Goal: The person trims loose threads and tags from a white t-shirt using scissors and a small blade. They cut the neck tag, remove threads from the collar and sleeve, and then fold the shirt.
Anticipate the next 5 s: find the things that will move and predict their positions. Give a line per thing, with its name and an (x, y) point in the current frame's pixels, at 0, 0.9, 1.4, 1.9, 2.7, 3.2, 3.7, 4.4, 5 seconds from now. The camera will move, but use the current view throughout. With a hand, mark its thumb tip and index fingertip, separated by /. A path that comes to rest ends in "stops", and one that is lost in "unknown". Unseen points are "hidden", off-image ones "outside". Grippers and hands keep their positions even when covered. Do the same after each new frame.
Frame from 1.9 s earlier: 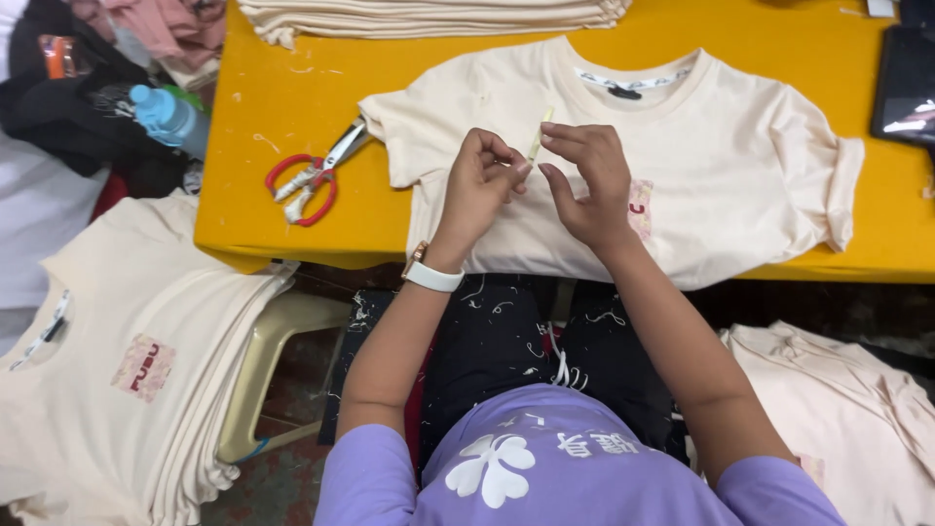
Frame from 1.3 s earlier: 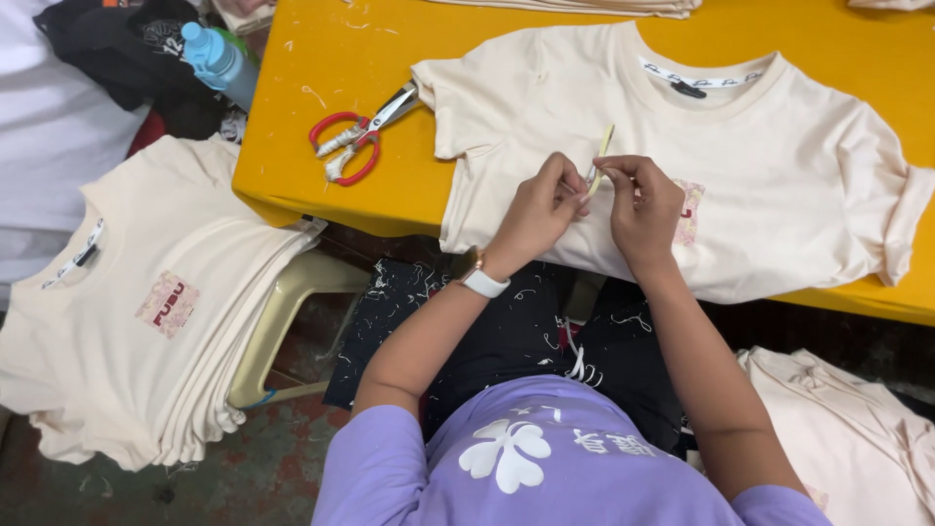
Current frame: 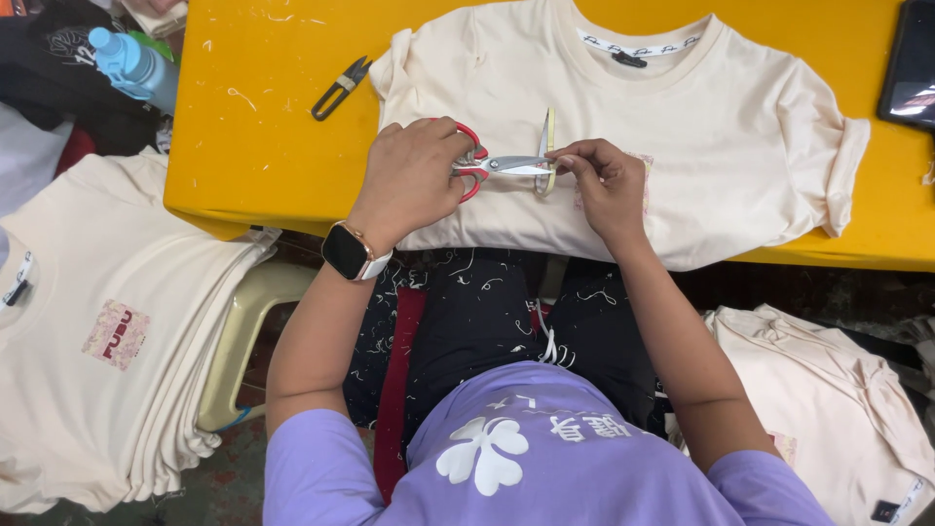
cream FUBU t-shirt: (617, 140) (617, 140) (617, 140) (617, 140) (617, 140) (617, 140) (599, 144) (587, 140) (612, 147)
red-handled scissors: (482, 165) (428, 142) (214, 97) (260, 99) stops
thin roll of tape: (546, 152) (471, 144) (343, 112) (219, 81) stops
left hand: (453, 184)/(469, 155) (459, 155)/(437, 135) (230, 112)/(204, 101) (314, 80)/(291, 79) (448, 133)/(470, 109) (450, 64)/(462, 46) (455, 93)/(446, 57) (432, 96)/(446, 71) (406, 146)/(379, 143)
right hand: (560, 152)/(557, 155) (500, 86)/(503, 85) (504, 66)/(490, 64) (495, 100)/(493, 66) (830, 236)/(807, 244) (668, 168)/(664, 165) (462, 66)/(482, 57) (743, 124)/(723, 124) (855, 167)/(865, 180)

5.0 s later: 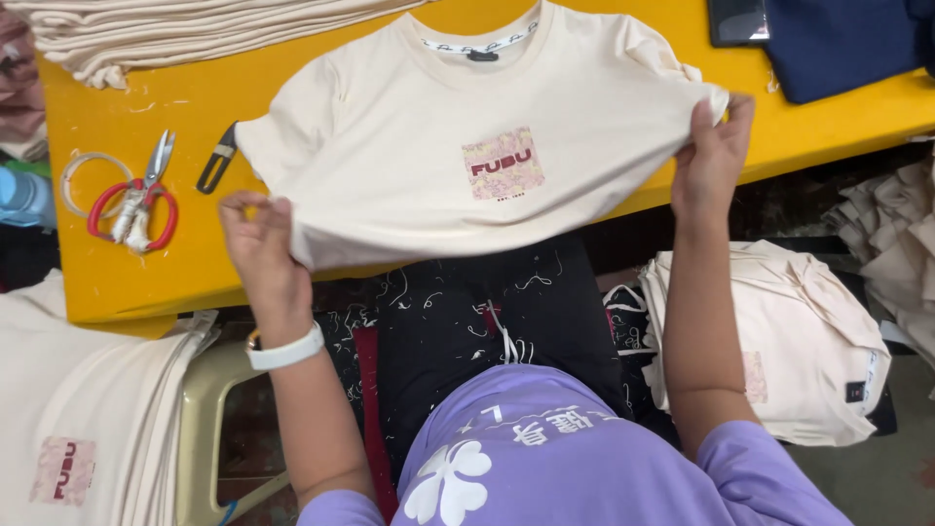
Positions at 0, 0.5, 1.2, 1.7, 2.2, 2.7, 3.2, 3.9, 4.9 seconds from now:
cream FUBU t-shirt: (489, 143) (485, 133) (480, 120) (495, 120) (492, 130) (495, 125) (463, 150) (459, 148) (492, 127)

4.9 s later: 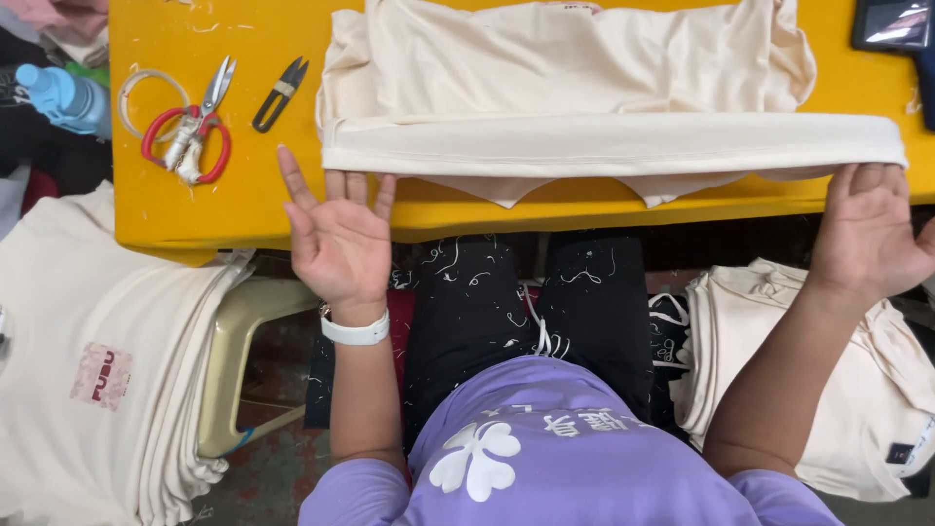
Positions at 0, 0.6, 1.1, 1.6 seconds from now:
cream FUBU t-shirt: (577, 102) (569, 103) (567, 122) (573, 144)
left hand: (288, 206)/(278, 153) (310, 218)/(294, 157) (318, 229)/(340, 174) (399, 242)/(367, 195)

